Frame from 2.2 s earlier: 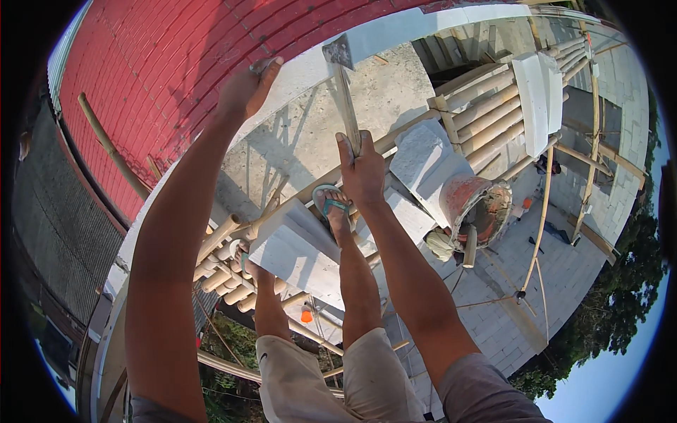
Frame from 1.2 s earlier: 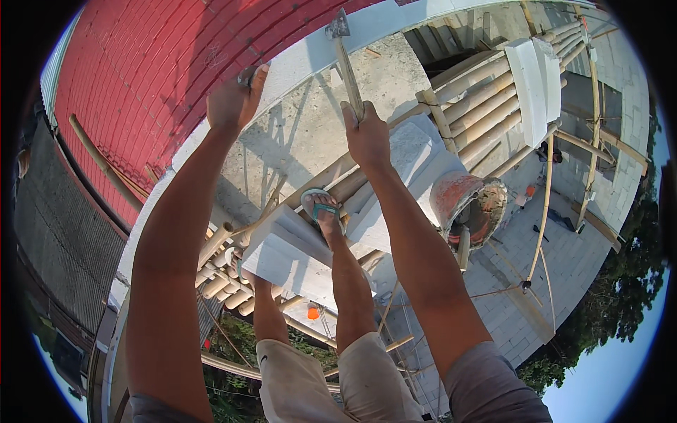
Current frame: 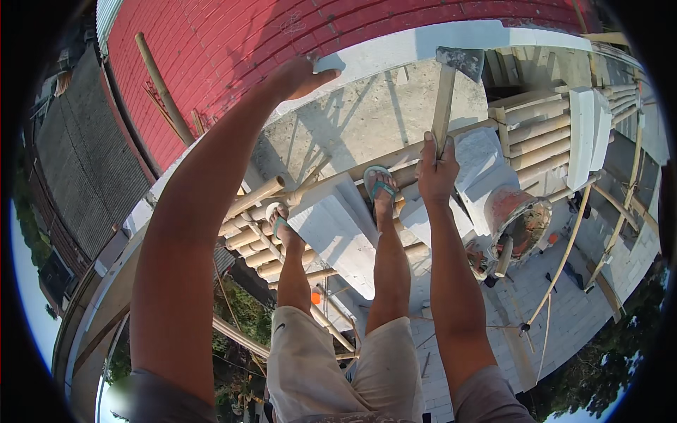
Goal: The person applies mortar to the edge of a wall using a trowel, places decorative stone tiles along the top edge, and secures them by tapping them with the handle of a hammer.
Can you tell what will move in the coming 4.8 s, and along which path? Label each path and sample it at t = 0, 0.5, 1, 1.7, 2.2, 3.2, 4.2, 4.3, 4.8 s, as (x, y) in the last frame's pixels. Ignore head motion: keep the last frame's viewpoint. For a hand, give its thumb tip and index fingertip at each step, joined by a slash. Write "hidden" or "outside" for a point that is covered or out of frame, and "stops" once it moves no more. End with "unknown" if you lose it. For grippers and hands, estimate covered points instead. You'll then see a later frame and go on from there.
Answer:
wooden-handled hatchet hammer: (445, 97) (510, 96) (515, 67) (525, 89) (439, 67) (404, 260) (396, 305) (389, 305) (396, 312)
left hand: (338, 75)/(317, 58) (348, 80)/(353, 35) (341, 80)/(346, 35) (344, 79)/(350, 34) (348, 81)/(354, 33) (241, 307)/(243, 299) (168, 260)/(175, 248) (163, 259)/(169, 245) (154, 263)/(159, 245)
right hand: (427, 135)/(429, 140) (515, 100)/(508, 105) (515, 68)/(508, 71) (501, 102)/(522, 104) (436, 104)/(446, 106) (399, 268)/(402, 277) (384, 308)/(384, 307) (377, 312)/(379, 308) (384, 313)/(380, 315)

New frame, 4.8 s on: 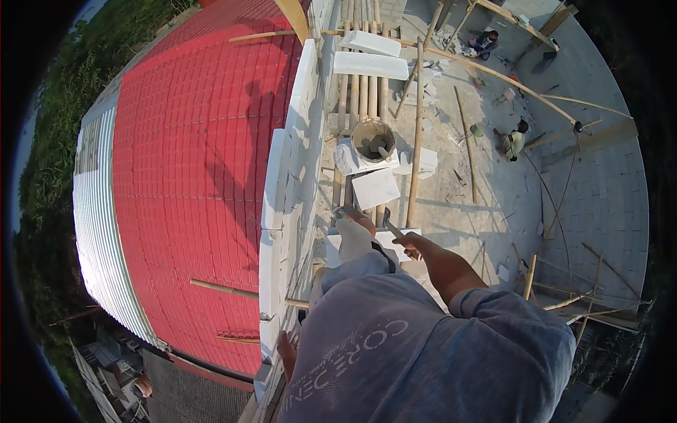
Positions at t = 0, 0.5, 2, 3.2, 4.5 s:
wooden-handled hatchet hammer: (398, 233) (398, 242) (401, 241) hidden (403, 219)
left hand: (278, 330)/(280, 328) (295, 344)/(296, 341) (292, 338)/(293, 335) (327, 336)/(330, 334) (310, 338)/(314, 335)
right hand: (390, 239)/(399, 245) (393, 247)/(401, 252) (396, 247)/(405, 252) (405, 231)/(413, 234) (401, 225)/(409, 229)

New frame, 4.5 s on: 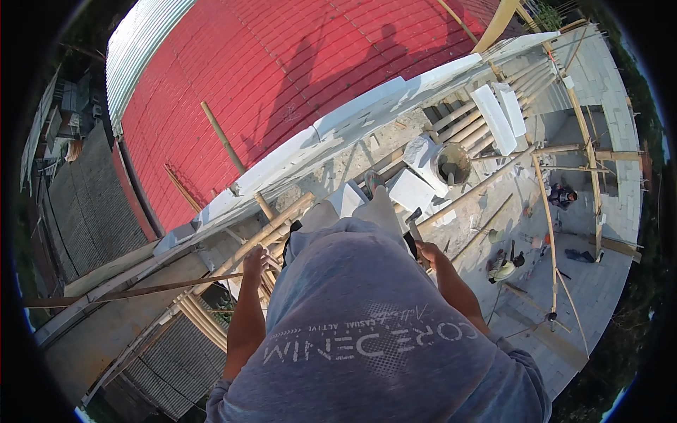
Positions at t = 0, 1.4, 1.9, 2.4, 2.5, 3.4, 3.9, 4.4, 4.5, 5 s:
wooden-handled hatchet hammer: (417, 235) (378, 276) (373, 279) (368, 281) (368, 281) (410, 264) (407, 273) (416, 268) (415, 269) (435, 275)
mortar-stained red bucket: (452, 165) (452, 165) (452, 165) (452, 165) (452, 165) (452, 165) (446, 169) (441, 147) (435, 136) (410, 91)
wooden-handled trowel: (450, 174) (450, 174) (450, 174) (450, 174) (450, 174) (450, 174) (450, 174) (446, 157) (440, 147) (421, 106)
left hand: (259, 243)/(262, 243) (208, 211)/(209, 208) (214, 234)/(214, 233) (205, 214)/(206, 209) (210, 201)/(210, 196) (385, 169)/(377, 165) (427, 168)/(410, 159) (417, 132)/(410, 133) (407, 122)/(401, 123) (370, 77)/(368, 80)
right hand: (413, 236)/(412, 245) (368, 271)/(364, 279) (367, 271)/(362, 277) (364, 273)/(356, 273) (363, 272)/(354, 271) (384, 276)/(380, 283) (371, 290)/(367, 298) (380, 284)/(373, 290) (381, 282)/(373, 289) (410, 277)/(400, 283)

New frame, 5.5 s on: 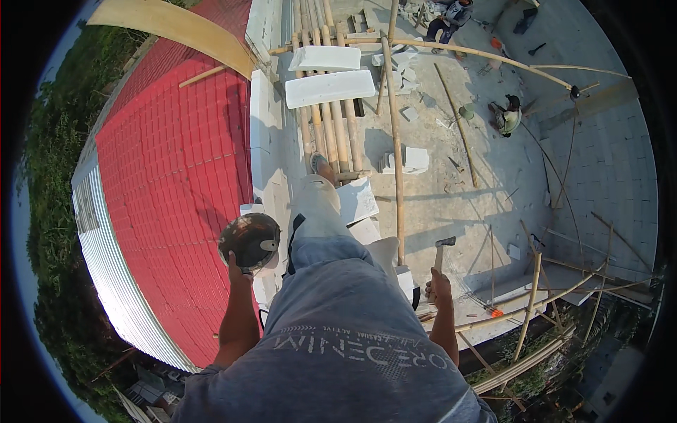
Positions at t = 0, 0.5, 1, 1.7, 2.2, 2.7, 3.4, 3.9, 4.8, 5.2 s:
wooden-handled hatchet hammer: (439, 263) (437, 184) (447, 138) (369, 97) (340, 75) (338, 60) (327, 57) stops
mortar-stained red bucket: (250, 242) (237, 145) (226, 108) (221, 138) (246, 131) (261, 127) (249, 91) (235, 95) (179, 75) (175, 81)
wooden-handled trowel: (262, 244) (250, 143) (236, 104) (242, 147) (274, 152) (288, 149) (271, 102) (260, 97) (205, 70) (202, 74)
left hand: (231, 247)/(236, 244) (223, 173)/(233, 175) (217, 140)/(226, 145) (221, 189)/(234, 196) (238, 182)/(248, 192) (242, 170)/(259, 179) (250, 131)/(263, 133) (239, 124)/(249, 135) (191, 107)/(200, 122) (188, 114)/(199, 127)
right hand: (432, 266)/(432, 274) (439, 197)/(440, 208) (445, 150)/(447, 161) (372, 110)/(379, 111) (340, 88)/(346, 86) (352, 70)/(359, 56) (288, 106)/(289, 98) (286, 101)/(271, 100) (241, 82)/(235, 82) (232, 88)/(237, 85)

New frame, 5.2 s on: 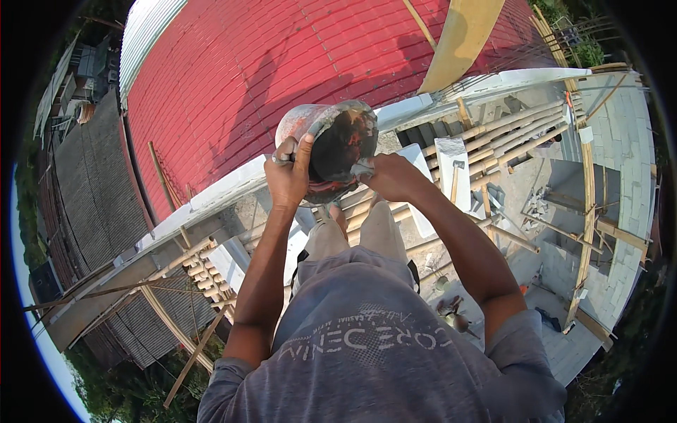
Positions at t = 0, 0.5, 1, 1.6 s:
mortar-stained red bucket: (328, 150) (329, 161) (326, 167) (325, 172)
wooden-handled trowel: (359, 169) (359, 160) (357, 171) (356, 195)
right hand: (363, 173)/(372, 166) (362, 171)/(368, 162) (367, 179)/(371, 171) (365, 197)/(369, 191)

